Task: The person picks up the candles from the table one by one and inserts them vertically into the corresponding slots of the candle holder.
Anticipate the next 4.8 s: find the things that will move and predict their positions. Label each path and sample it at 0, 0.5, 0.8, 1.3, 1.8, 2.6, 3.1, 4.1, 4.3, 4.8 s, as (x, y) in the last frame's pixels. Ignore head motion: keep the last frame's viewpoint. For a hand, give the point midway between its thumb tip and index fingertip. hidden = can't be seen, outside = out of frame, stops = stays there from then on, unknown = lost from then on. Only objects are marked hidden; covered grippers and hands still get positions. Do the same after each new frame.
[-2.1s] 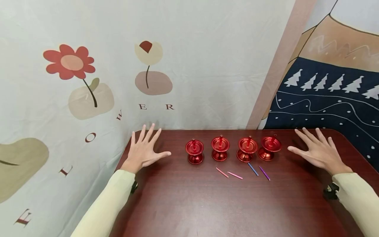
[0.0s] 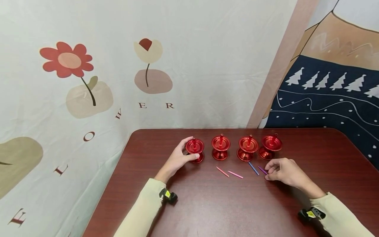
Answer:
purple candle: (264, 171) (264, 172) (264, 172) (265, 170) (258, 166) (234, 161) (218, 155) (200, 134) (199, 134) (196, 134)
right hand: (261, 176) (263, 176) (264, 176) (265, 175) (258, 171) (232, 167) (214, 160) (192, 136) stops

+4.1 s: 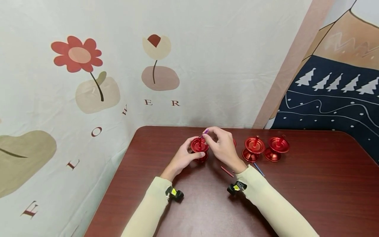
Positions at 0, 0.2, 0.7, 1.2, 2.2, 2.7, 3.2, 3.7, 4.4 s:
left hand: (197, 145) (197, 145) (197, 145) (197, 146) (195, 143) (193, 141) (186, 136) (211, 144) (221, 140)
right hand: (198, 135) (197, 134) (196, 134) (195, 135) (213, 147) (230, 157) (245, 168) (256, 168) (254, 172)

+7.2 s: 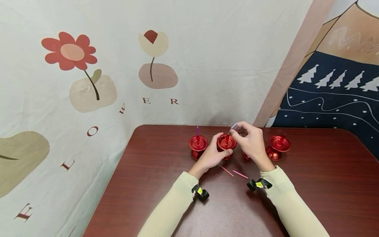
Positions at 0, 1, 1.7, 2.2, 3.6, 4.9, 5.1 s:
pink candle: (240, 174) (240, 174) (240, 174) (240, 174) (240, 174) (246, 176) (251, 177)
left hand: (222, 142) (222, 142) (222, 141) (220, 141) (236, 144) (249, 142) (249, 141)
right hand: (227, 130) (224, 132) (225, 130) (228, 130) (241, 175) (249, 180) (251, 182)

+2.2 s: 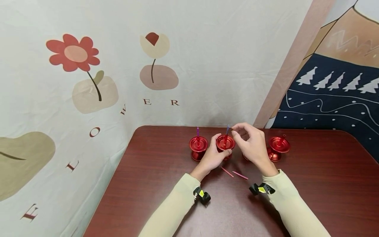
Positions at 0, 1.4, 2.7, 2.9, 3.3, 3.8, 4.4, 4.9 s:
pink candle: (240, 175) (240, 175) (246, 176) (251, 178) (263, 171) (265, 150) (262, 131) (261, 131)
left hand: (221, 141) (236, 144) (249, 142) stops
right hand: (228, 130) (241, 176) (249, 180) (251, 182) (260, 176) (258, 155) (257, 133) (256, 133)

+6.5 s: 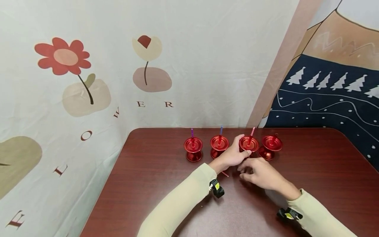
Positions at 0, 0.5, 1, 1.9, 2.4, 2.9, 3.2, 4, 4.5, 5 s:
coral red candle: (225, 174) (225, 174) (241, 174) (269, 174) (278, 174) (276, 173) (276, 173) (285, 162) (290, 151) (290, 136)
left hand: (243, 143) (242, 143) (241, 147) (258, 157) (269, 153) (270, 146) stops
right hand: (235, 173) (222, 174) (227, 172) (272, 179) (275, 176) (273, 174) (275, 176) (283, 164) (287, 154) (284, 141)

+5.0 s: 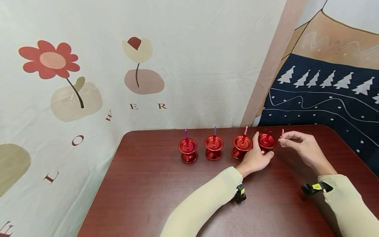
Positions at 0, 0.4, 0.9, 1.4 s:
coral red candle: (282, 134) (278, 129) (274, 128) hidden
right hand: (277, 139) (274, 130) (269, 129) unknown

